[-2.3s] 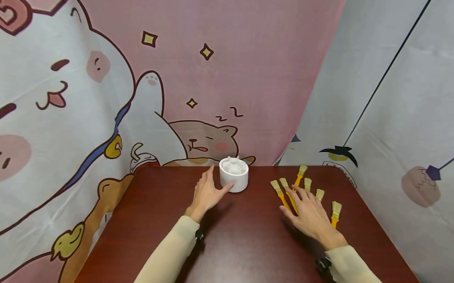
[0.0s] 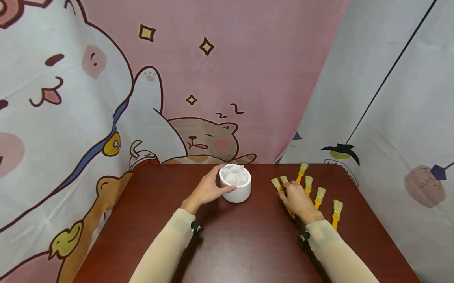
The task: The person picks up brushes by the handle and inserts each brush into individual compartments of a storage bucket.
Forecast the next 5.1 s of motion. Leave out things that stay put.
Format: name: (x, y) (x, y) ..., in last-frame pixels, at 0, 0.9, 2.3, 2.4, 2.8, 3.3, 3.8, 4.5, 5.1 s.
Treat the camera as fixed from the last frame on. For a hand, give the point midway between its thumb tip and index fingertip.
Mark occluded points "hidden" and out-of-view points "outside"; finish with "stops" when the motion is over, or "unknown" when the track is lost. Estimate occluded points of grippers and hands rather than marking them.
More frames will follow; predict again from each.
yellow-handled paintbrush: (280, 192) (277, 190) (256, 168) (252, 169) (244, 179) (242, 183) (241, 184) (243, 184) (233, 183)
right hand: (287, 191) (282, 191) (259, 165) (256, 166) (249, 173) (248, 181) (248, 185) (254, 182) (270, 180)

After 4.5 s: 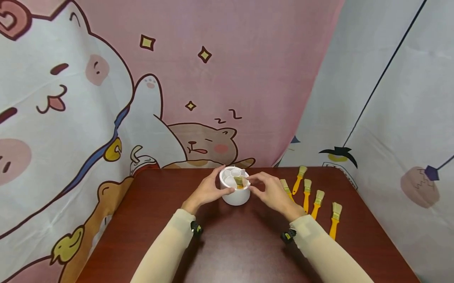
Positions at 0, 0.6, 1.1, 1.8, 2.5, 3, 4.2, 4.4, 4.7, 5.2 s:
yellow-handled paintbrush: (240, 186) (227, 184) stops
right hand: (252, 185) (269, 183) (283, 182) (293, 183) (293, 189) stops

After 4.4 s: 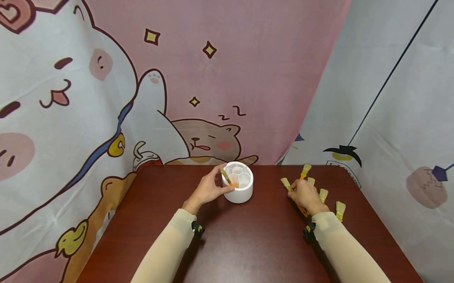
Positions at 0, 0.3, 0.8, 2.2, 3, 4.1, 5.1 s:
yellow-handled paintbrush: (292, 193) (291, 192) (293, 189) (283, 190) (270, 177) (248, 183) (244, 188)
right hand: (296, 191) (295, 192) (296, 189) (284, 183) (273, 173) (253, 179) (250, 190)

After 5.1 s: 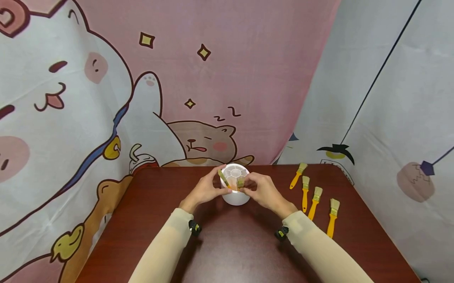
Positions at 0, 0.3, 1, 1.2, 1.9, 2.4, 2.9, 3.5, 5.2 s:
yellow-handled paintbrush: (240, 186) (236, 188) (234, 188) (225, 184) stops
yellow-handled paintbrush: (333, 219) (333, 219) (333, 219) (333, 219) (333, 219) (333, 219) (333, 219) (333, 219) (322, 209)
right hand: (246, 189) (244, 192) (247, 188) (252, 187) (271, 180) (284, 178) (299, 178) (320, 187) (333, 204)

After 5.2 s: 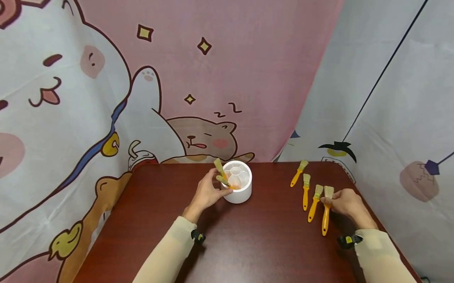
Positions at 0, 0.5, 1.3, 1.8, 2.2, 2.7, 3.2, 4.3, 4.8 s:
yellow-handled paintbrush: (327, 210) (317, 199) (291, 179) (275, 175) (264, 170) (252, 169) (247, 174) (243, 183) (242, 185)
right hand: (333, 201) (325, 192) (297, 178) (282, 174) (270, 169) (259, 169) (253, 172) (248, 187) (249, 187)

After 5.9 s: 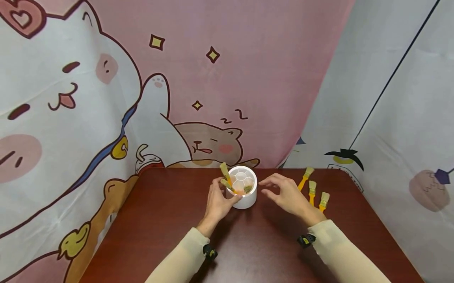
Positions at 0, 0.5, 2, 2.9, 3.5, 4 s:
right hand: (266, 189) (274, 189) (329, 197) (330, 209) stops

